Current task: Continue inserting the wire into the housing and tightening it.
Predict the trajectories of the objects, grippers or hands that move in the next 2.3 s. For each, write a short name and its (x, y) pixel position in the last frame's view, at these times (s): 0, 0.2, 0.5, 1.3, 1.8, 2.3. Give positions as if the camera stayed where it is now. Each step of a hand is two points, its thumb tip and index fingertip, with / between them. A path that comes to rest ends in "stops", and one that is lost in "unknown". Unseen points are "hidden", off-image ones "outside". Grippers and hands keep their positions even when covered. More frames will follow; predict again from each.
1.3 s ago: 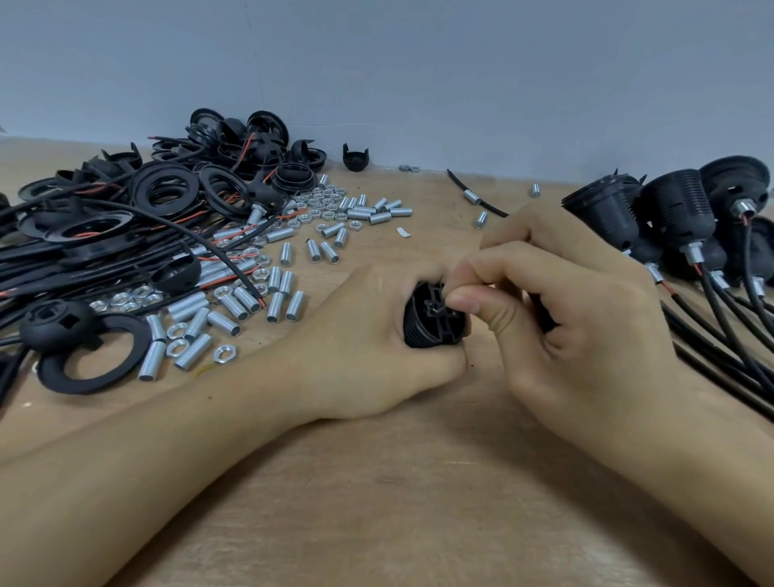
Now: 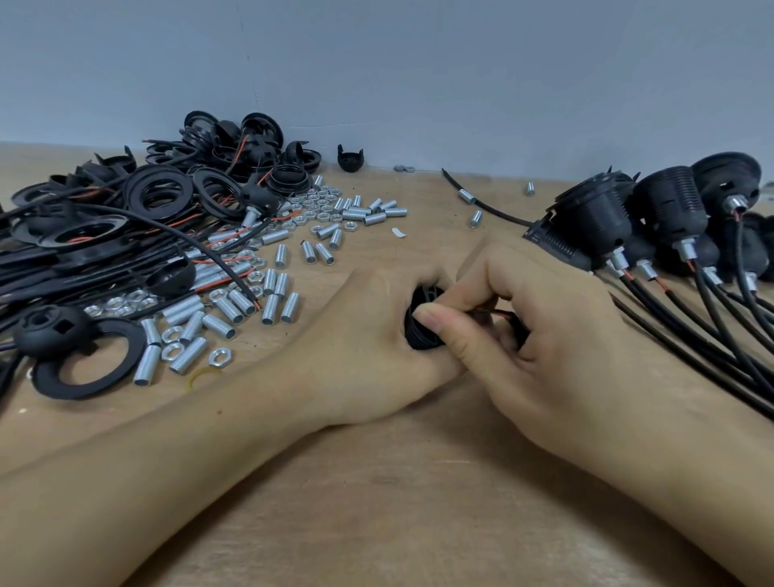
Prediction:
black threaded lamp socket housing: (423, 318) (430, 316) (426, 318) (407, 307) (407, 314) (411, 318)
black socket cap with metal stem: (520, 330) (540, 328) (538, 338) (534, 356) (521, 294) (502, 319)
black cable with red and black wires: (496, 313) (519, 311) (516, 318) (596, 418) (586, 305) (572, 313)
left hand: (460, 335)/(462, 323) (459, 338)/(461, 327) (448, 346)/(447, 335) (427, 337)/(421, 288) (427, 343)/(419, 292) (433, 348)/(422, 293)
right hand: (425, 305)/(441, 315) (437, 306)/(442, 315) (439, 306)/(444, 313) (522, 395)/(494, 329) (500, 333)/(465, 259) (476, 369)/(438, 282)

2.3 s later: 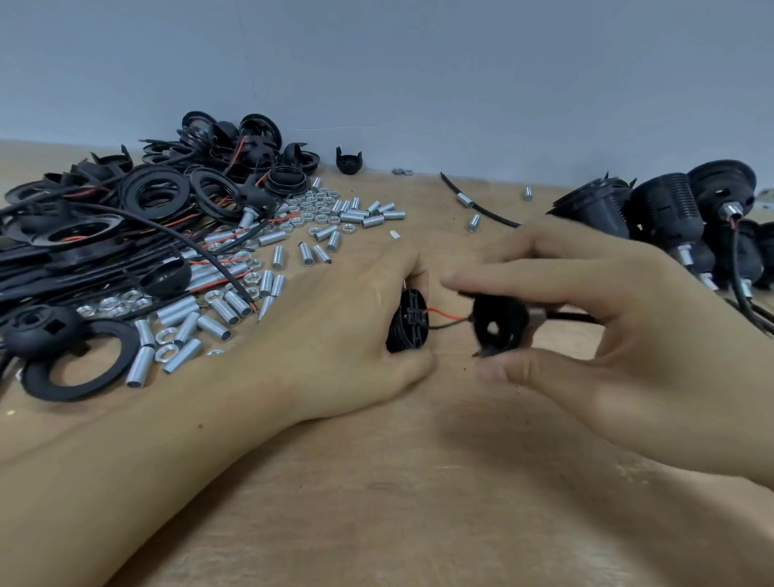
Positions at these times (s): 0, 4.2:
black threaded lamp socket housing: (409, 321) (441, 305)
black socket cap with metal stem: (501, 323) (487, 308)
black cable with red and black wires: (571, 317) (539, 330)
left hand: (431, 352)/(420, 297) (435, 236)/(432, 262)
right hand: (474, 373)/(437, 286) (442, 338)/(448, 274)

